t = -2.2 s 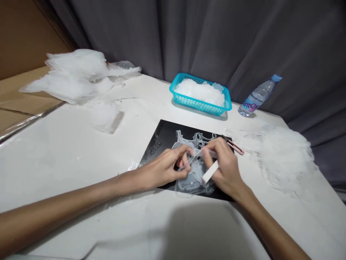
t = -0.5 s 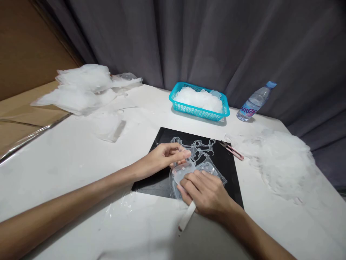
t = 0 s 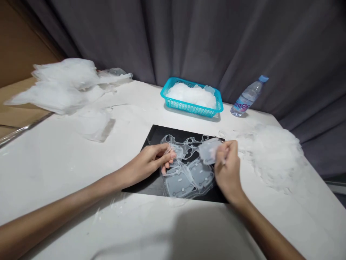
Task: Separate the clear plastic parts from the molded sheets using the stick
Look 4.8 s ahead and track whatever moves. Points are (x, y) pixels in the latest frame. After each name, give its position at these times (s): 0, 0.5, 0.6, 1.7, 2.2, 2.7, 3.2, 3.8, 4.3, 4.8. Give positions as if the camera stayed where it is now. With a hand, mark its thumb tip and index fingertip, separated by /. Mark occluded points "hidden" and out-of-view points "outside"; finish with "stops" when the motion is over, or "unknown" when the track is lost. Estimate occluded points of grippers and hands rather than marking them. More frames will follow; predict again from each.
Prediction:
white flat stick: (224, 161) (187, 198) (200, 183) (209, 174) (213, 175) (215, 178) (204, 181) (215, 176) (211, 183) (211, 184)
clear molded plastic sheet: (188, 166) (182, 162) stops
clear rounded plastic part: (210, 151) (184, 166) (184, 167) (184, 173) (185, 170) (188, 170) (180, 169) (185, 167) (185, 170) (184, 173)
left hand: (180, 155)/(172, 163) (176, 138)/(173, 142) (172, 137)/(166, 144) (184, 167)/(183, 171) (183, 165)/(182, 167) (184, 165)/(183, 168) (183, 166)/(184, 168) (184, 166)/(177, 171) (185, 168)/(181, 172) (184, 170)/(182, 173)
right hand: (221, 147)/(222, 152) (178, 176)/(184, 173) (190, 166)/(193, 163) (196, 164)/(192, 159) (197, 162)/(197, 164) (197, 163)/(198, 164) (191, 164)/(189, 161) (197, 162)/(200, 165) (196, 164)/(197, 167) (194, 166)/(194, 164)

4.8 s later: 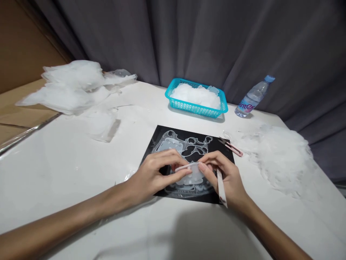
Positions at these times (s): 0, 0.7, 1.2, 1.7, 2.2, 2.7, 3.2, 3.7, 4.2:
white flat stick: (221, 186) (211, 183) (202, 166) stops
pink thread snips: (231, 147) (231, 147) (231, 147) (229, 146) (224, 145) (207, 168) (204, 168) stops
clear rounded plastic part: (189, 173) (179, 172) (177, 172) (175, 174) (178, 170) stops
right hand: (200, 166)/(200, 165) (197, 165)/(199, 164) (202, 166)/(202, 168) (228, 145)/(229, 143) (228, 144)/(224, 152) (210, 166)/(200, 170) (209, 170)/(197, 167) (208, 170)/(195, 166) (206, 170)/(194, 167)

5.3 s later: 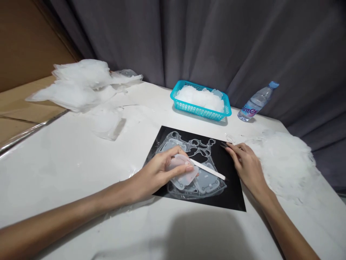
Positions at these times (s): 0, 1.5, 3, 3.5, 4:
pink thread snips: (231, 149) (210, 172) (233, 155) stops
clear rounded plastic part: (184, 170) (184, 174) (182, 179) (190, 174) (190, 175)
left hand: (194, 166)/(189, 169) (184, 179)/(197, 179) (193, 182)/(189, 183) (186, 175)/(201, 175) (191, 172)/(188, 173)
right hand: (228, 148)/(225, 144) (214, 172)/(200, 166) (197, 175)/(191, 163) (206, 173)/(202, 176) (204, 170)/(206, 161)

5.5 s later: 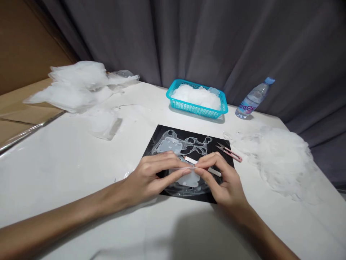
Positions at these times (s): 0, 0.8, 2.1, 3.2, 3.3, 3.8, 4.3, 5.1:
clear molded plastic sheet: (184, 162) (184, 162) (184, 162) (184, 162) (184, 162) (184, 162) (184, 162) (180, 153)
clear rounded plastic part: (187, 175) (186, 175) (179, 173) (183, 168) (183, 166) (185, 163) (191, 159) hidden
clear rounded plastic part: (199, 179) (199, 179) (199, 179) (199, 179) (199, 179) (199, 179) (199, 179) (193, 166)
left hand: (185, 173)/(194, 172) (181, 176)/(197, 171) (185, 177)/(183, 164) (182, 155)/(182, 161) (181, 151)/(182, 159) (182, 165)/(184, 159) (188, 175)/(187, 158) (178, 158)/(179, 152)
right hand: (200, 169)/(200, 174) (199, 171)/(200, 176) (193, 170)/(188, 167) (198, 163)/(198, 166) (197, 161)/(197, 163) (197, 161)/(197, 164) (200, 154)/(198, 154) (198, 135)/(205, 130)

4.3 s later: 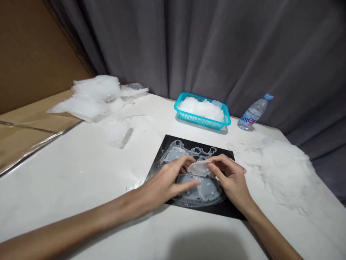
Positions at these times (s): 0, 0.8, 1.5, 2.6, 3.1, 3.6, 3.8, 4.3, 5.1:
white flat stick: (210, 175) (210, 175) (243, 174) (237, 198) (235, 200) (241, 202) (238, 202) (232, 217) (226, 214)
clear molded plastic sheet: (192, 173) (188, 163) (187, 160) (190, 161) (190, 161) (190, 161) (190, 161) (190, 161) (187, 159)
clear rounded plastic part: (208, 188) (201, 175) (202, 172) (203, 172) (203, 172) (203, 172) (203, 172) (203, 172) (199, 169)
left hand: (198, 184)/(196, 167) (187, 167)/(187, 161) (194, 200)/(204, 185) (196, 218)/(205, 190) (196, 219)/(204, 189) (194, 222)/(203, 189) (195, 221)/(204, 189) (194, 203)/(204, 190) (201, 182)/(193, 194)
right hand: (209, 164)/(206, 164) (206, 146)/(211, 140) (231, 175)/(235, 178) (212, 192)/(206, 193) (209, 190)/(205, 190) (218, 192)/(211, 193) (215, 194)/(209, 193) (206, 190)/(202, 186) (208, 181)/(200, 178)

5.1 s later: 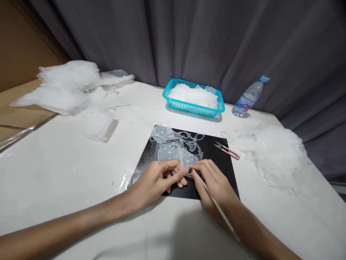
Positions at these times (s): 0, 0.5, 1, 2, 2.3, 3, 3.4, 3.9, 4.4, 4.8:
white flat stick: (215, 204) (254, 155) (236, 192) (210, 154) (220, 179) (204, 180) (215, 174) (217, 173) (208, 179) (207, 174)
clear molded plastic sheet: (177, 150) (184, 146) (183, 152) (183, 144) (181, 142) (181, 143) (184, 145) (183, 148) (180, 148) (183, 149)
clear rounded plastic part: (190, 160) (211, 140) (182, 174) (186, 175) (184, 166) (180, 160) (178, 153) (180, 150) (180, 153) (180, 150)
left hand: (192, 173)/(184, 185) (186, 169)/(170, 179) (187, 166)/(185, 169) (179, 170)/(177, 180) (181, 156)/(178, 167) (178, 149)/(179, 157) (175, 143)/(176, 150) (173, 142)/(180, 144) (167, 136)/(178, 146) (177, 151)/(180, 146)
right hand: (199, 171)/(190, 168) (228, 137)/(222, 139) (213, 159)/(198, 150) (205, 144)/(207, 145) (200, 163)/(197, 158) (193, 167)/(192, 160) (212, 164)/(212, 164) (207, 157)/(211, 159) (198, 168)/(201, 167) (194, 166)/(208, 171)

